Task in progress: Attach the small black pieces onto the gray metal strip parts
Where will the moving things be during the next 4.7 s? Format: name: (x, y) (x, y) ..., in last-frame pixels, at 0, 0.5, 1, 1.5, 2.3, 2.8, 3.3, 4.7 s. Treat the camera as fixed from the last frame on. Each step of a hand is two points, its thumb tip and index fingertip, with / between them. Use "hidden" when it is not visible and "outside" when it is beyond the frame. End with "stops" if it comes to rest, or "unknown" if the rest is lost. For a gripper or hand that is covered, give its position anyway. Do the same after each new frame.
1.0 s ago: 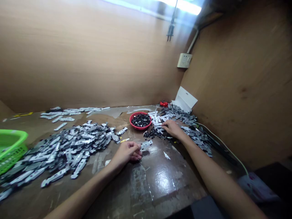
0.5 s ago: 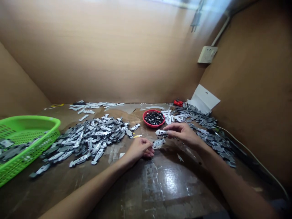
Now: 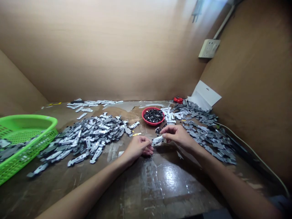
gray metal strip: (157, 143) (157, 143) (156, 141) (155, 140) (154, 138) (152, 140) (153, 141) (152, 137)
white slotted strip: (158, 139) (157, 140) (156, 138) (155, 139) (154, 137) (152, 139) (153, 140) (152, 135)
left hand: (154, 141)/(152, 146) (155, 142)/(153, 146) (154, 139)/(151, 143) (153, 138)/(151, 142) (154, 139)/(151, 138) (155, 142)/(155, 140) (156, 142)/(156, 141) (153, 138)/(153, 138)
right hand: (164, 136)/(162, 135) (163, 137)/(162, 136) (162, 135)/(162, 134) (160, 135)/(163, 139) (160, 134)/(161, 140) (157, 139)/(159, 142) (158, 135)/(156, 138) (157, 138)/(156, 140)

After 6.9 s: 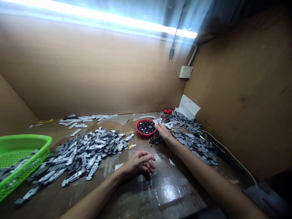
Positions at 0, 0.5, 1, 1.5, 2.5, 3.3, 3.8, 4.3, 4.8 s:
gray metal strip: hidden hidden hidden (153, 143) (151, 153) (152, 154) (150, 155) (151, 154) (153, 154)
left hand: (152, 156)/(155, 161) (149, 154)/(154, 159) (149, 153)/(154, 157) (148, 149)/(152, 150) (152, 153)/(154, 156) (153, 155)/(153, 161) (152, 155)/(153, 161) (152, 155)/(153, 161) (151, 152)/(152, 154)
right hand: (155, 124)/(154, 122) (145, 125)/(146, 118) (177, 125)/(175, 122) (157, 146)/(156, 145) (166, 144)/(165, 143) (164, 140)/(162, 137) (156, 152)/(153, 147) (158, 147)/(156, 146) (158, 148)/(162, 152)

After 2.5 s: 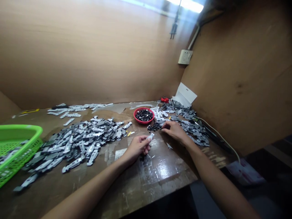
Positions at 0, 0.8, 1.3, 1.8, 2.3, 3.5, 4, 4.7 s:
gray metal strip: (150, 138) (151, 139) (149, 140) (150, 139) (152, 139) (153, 141) (154, 142) (154, 144)
right hand: (164, 130)/(163, 129) (162, 126)/(160, 123) (155, 137)/(152, 133) (156, 132)/(154, 131) (157, 133)/(160, 137) (157, 134)/(157, 137) (158, 136)/(158, 139) (158, 139)/(158, 141)

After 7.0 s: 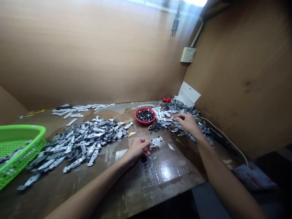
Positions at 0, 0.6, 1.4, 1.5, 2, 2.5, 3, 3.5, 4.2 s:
gray metal strip: (156, 142) (157, 140) (151, 139) (152, 139) (152, 139) (152, 140) stops
white slotted strip: hidden hidden (160, 119) (161, 122) (154, 132) (152, 137) (151, 138) stops
left hand: (153, 143)/(151, 146) (153, 142)/(152, 146) (148, 140)/(147, 143) stops
right hand: (175, 119)/(174, 119) (168, 120)/(167, 120) (165, 121)/(160, 118) (162, 123)/(160, 122) (160, 128)/(159, 129) (156, 132)/(157, 133) (156, 133)/(156, 134) (155, 134)/(153, 135) (155, 135)/(156, 140)

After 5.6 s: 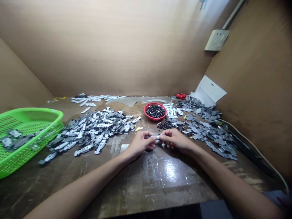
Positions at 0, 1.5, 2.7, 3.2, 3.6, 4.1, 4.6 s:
gray metal strip: hidden hidden (176, 124) (162, 138) (156, 138) (157, 135) (156, 137)
left hand: (159, 137)/(157, 140) (159, 137)/(158, 138) (161, 140)/(162, 136) (157, 137)/(161, 142) (154, 138)/(152, 138) (153, 135)/(151, 139) (154, 136)/(152, 141)
right hand: (161, 137)/(160, 140) (160, 135)/(161, 138) (179, 124)/(180, 124) (166, 138)/(166, 137) (179, 126)/(177, 126) (176, 128)/(174, 128) (164, 137)/(162, 137)

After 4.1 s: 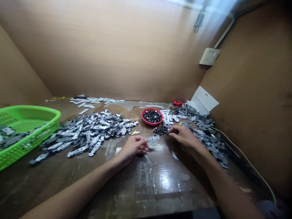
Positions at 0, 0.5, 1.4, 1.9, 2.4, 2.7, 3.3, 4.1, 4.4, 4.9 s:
gray metal strip: (153, 139) (151, 141) (154, 141) (154, 142) (150, 145) (150, 146) (149, 145) (154, 143) stops
left hand: (149, 139)/(147, 143) (149, 140)/(147, 145) (151, 141)/(148, 145) stops
right hand: (171, 134)/(169, 134) (159, 141)/(157, 141) (172, 134)/(170, 133) (172, 133)/(169, 132) (155, 144)/(154, 143) (153, 148)/(152, 147) (153, 147)/(151, 146) (182, 121)/(179, 119) (186, 124)/(183, 123) (172, 122)/(171, 123)

